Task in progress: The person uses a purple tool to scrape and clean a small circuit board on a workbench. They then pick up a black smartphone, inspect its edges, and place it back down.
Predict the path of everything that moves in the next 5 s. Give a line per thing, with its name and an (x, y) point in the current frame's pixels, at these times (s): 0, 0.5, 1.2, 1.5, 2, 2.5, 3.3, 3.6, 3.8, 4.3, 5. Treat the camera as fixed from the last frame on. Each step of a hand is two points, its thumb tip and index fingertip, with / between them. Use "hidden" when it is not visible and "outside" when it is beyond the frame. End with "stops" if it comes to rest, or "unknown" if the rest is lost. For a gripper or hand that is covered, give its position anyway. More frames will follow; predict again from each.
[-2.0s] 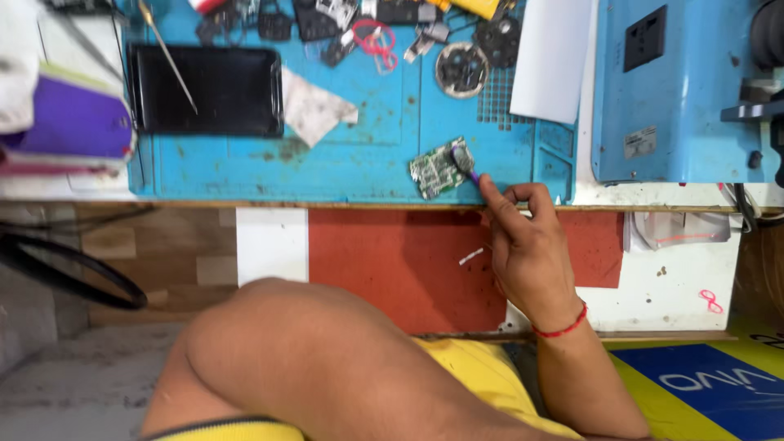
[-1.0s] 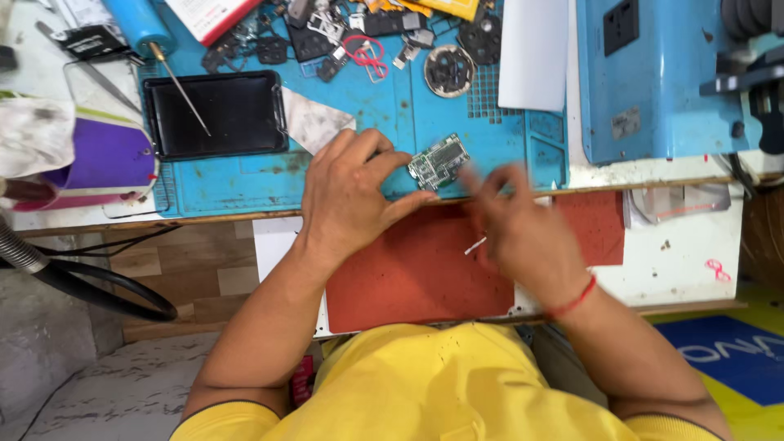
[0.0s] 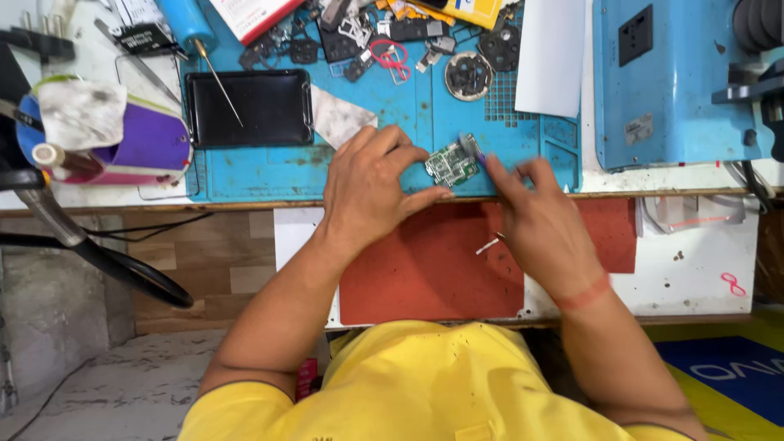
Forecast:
purple toothbrush: (479, 157) (473, 166) (450, 188) (454, 180) (474, 147) (448, 157) (481, 156) (475, 168) (485, 149) (464, 139) (458, 190)
left hand: (443, 197)/(421, 161) (440, 196)/(418, 157) (438, 192)/(419, 156) (439, 193)/(419, 157) (441, 195)/(420, 145) (442, 192)/(426, 141) (447, 193)/(428, 155) (447, 192)/(428, 154) (447, 194)/(426, 156) (451, 196)/(438, 154) (450, 189)/(439, 146)
right hand: (494, 204)/(485, 155) (487, 214)/(475, 170) (492, 244)/(464, 188) (484, 230)/(460, 175) (497, 201)/(485, 152) (483, 220)/(465, 170) (499, 206)/(487, 160) (499, 235)/(482, 170) (506, 216)/(493, 165) (501, 205)/(480, 156) (500, 239)/(465, 189)

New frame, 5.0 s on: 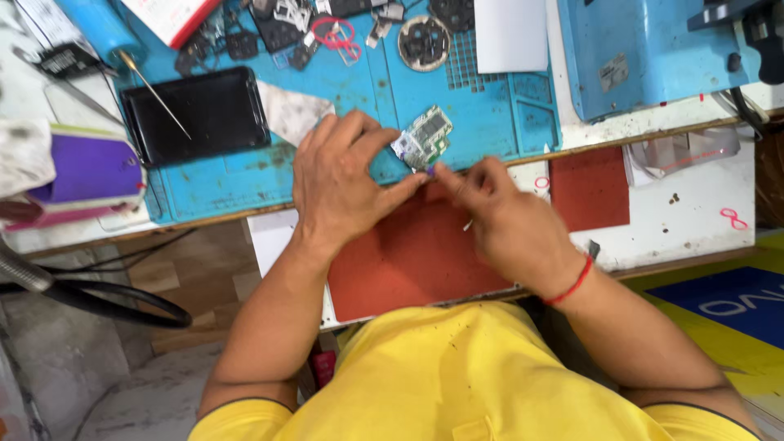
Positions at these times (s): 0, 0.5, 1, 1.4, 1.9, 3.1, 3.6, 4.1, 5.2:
purple toothbrush: (430, 169) (436, 157) (452, 117) (447, 136) (425, 126) (437, 135) (462, 148) (439, 138) (442, 158)
small green circuit board: (423, 138) (429, 141) (426, 140) (429, 140) (435, 131) (409, 161) (409, 161) (409, 161) (441, 142)
left hand: (420, 169)/(399, 126) (410, 178)/(406, 135) (418, 174)/(399, 128) (416, 173)/(395, 119) (417, 173)/(396, 109) outside outside outside (429, 171)/(413, 125)
right hand: (483, 214)/(436, 167) (481, 197)/(449, 146) (478, 173)/(450, 125) (485, 179)/(450, 134) (469, 185)/(440, 135) (480, 178)/(456, 143) (473, 175)/(452, 143) (467, 178)/(443, 144) (480, 192)/(457, 144)

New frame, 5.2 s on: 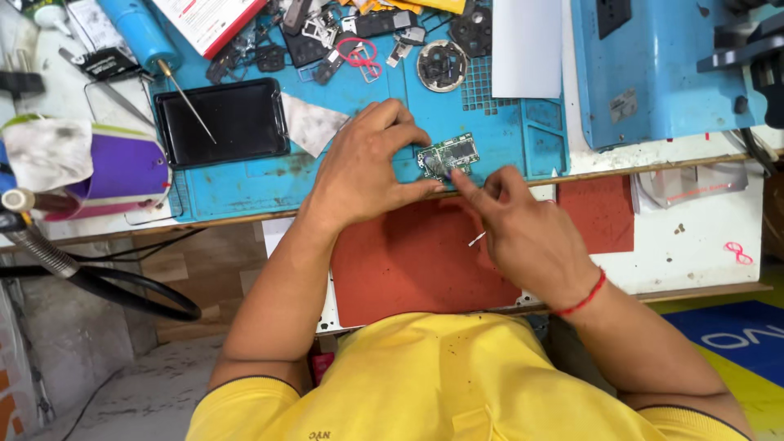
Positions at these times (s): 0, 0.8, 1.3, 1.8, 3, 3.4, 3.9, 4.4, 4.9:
purple toothbrush: (447, 173) (464, 158) (473, 147) (476, 122) (462, 129) (441, 161) (444, 157) (440, 155) (444, 169)
small green circuit board: (447, 158) (445, 150) (446, 147) (448, 143) (444, 137) (448, 141) (447, 137) (447, 140) (447, 144)
left hand: (434, 185)/(422, 141) (431, 183)/(417, 142) (431, 181)/(421, 139) (433, 179)/(424, 138) (434, 167)/(412, 131) (434, 173)/(414, 132) stops
right hand: (482, 207)/(462, 160) (493, 215)/(474, 167) (501, 197)/(484, 145) (504, 193)/(472, 139) (502, 187)/(480, 131) (495, 210)/(459, 145) (494, 213)/(460, 150) (500, 202)/(464, 137) (488, 216)/(455, 159)

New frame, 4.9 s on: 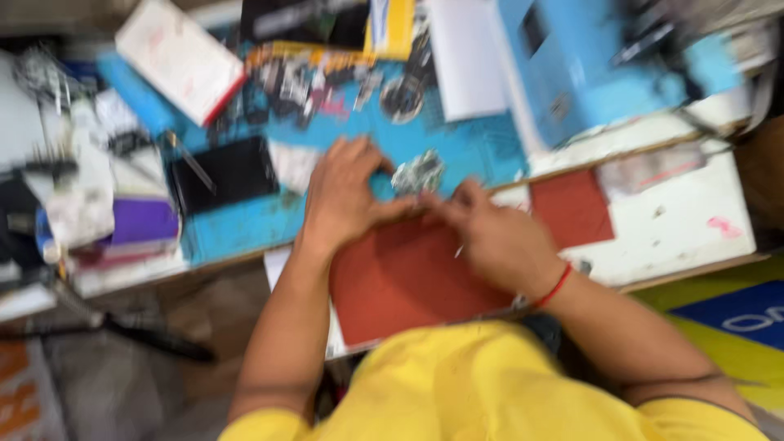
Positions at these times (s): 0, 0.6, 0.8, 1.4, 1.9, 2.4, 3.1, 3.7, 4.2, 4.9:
purple toothbrush: (420, 196) (435, 168) (438, 164) (423, 206) (420, 204) (425, 181) (417, 201) (429, 188) (431, 167) (422, 163)
small green circuit board: (418, 174) (414, 180) (411, 181) (415, 181) (411, 185) (409, 183) (409, 172) (409, 180) (406, 174) (404, 182)
left hand: (411, 202)/(382, 172) (410, 212)/(383, 179) (407, 214)/(382, 179) (409, 212)/(382, 178) (407, 215)/(378, 180) (404, 212)/(380, 166) (404, 207)/(380, 143) (403, 211)/(378, 163) (398, 214)/(372, 172) (400, 219)/(373, 177)
right hand: (466, 233)/(428, 186) (466, 223)/(429, 177) (467, 221)/(437, 180) (468, 247)/(434, 198) (458, 222)/(429, 186) (449, 225)/(420, 181) (449, 230)/(414, 185) (470, 226)/(437, 186) (462, 214)/(439, 168) (454, 213)/(425, 175)

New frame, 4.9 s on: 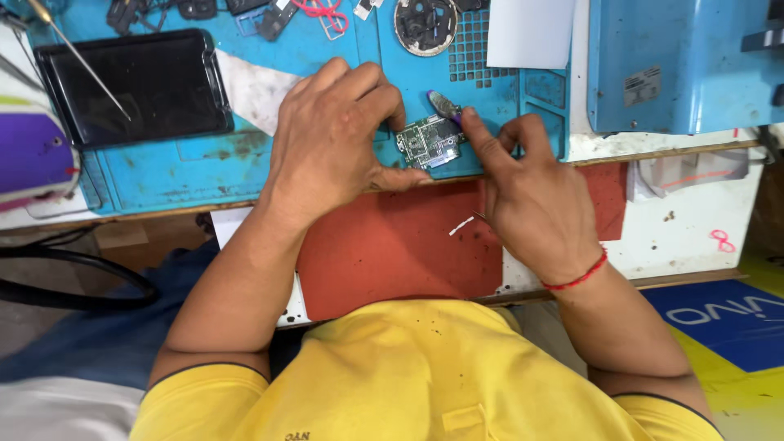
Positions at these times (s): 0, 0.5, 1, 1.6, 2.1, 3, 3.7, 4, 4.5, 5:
purple toothbrush: (456, 118) (453, 136) (445, 174) (442, 173) (455, 158) (434, 171) (472, 147) (466, 170) (439, 183) (449, 159)
small green circuit board: (429, 142) (425, 142) (431, 146) (445, 147) (446, 145) (445, 148) (446, 140) (444, 144) (445, 157) (446, 143)
left hand: (414, 187)/(390, 129) (414, 184)/(390, 129) (417, 185)/(392, 131) (428, 183)/(406, 133) (427, 180)/(405, 135) (422, 181)/(403, 132) (427, 181)/(403, 132) (425, 177)/(402, 128) (425, 184)/(405, 133) (423, 184)/(402, 136)
right hand: (482, 190)/(456, 136) (478, 207)/(447, 158) (500, 202)/(468, 159) (493, 209)/(462, 155) (490, 208)/(465, 155) (481, 221)/(455, 158) (487, 211)/(474, 142) (488, 220)/(476, 155) (490, 215)/(457, 161) (491, 203)/(460, 154)

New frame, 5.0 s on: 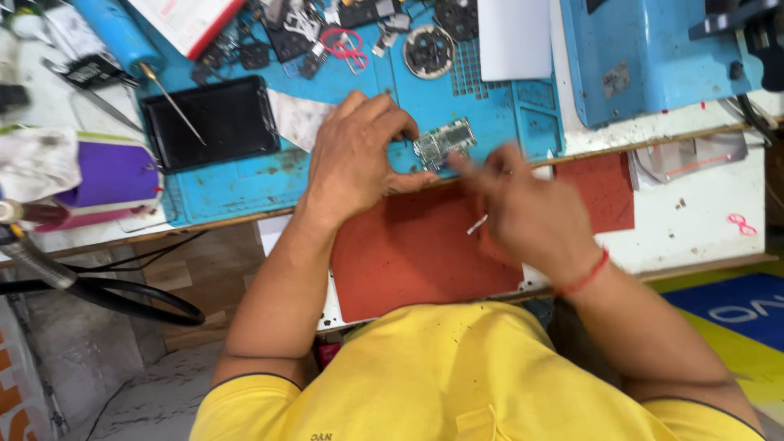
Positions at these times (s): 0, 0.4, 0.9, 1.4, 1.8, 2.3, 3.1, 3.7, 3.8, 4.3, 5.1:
purple toothbrush: (448, 158) (441, 170) (445, 152) (441, 156) (465, 119) (471, 120) (445, 140) (447, 157) (455, 142) (447, 153) (437, 162)
right hand: (490, 194)/(457, 152) (488, 203)/(458, 151) (482, 195)/(451, 146) (483, 193)/(449, 147) (486, 192)/(464, 145) (498, 177)/(472, 132) (480, 191)/(445, 151) (482, 195)/(457, 158) (488, 196)/(455, 156) (486, 199)/(458, 158) (483, 188)/(452, 151)

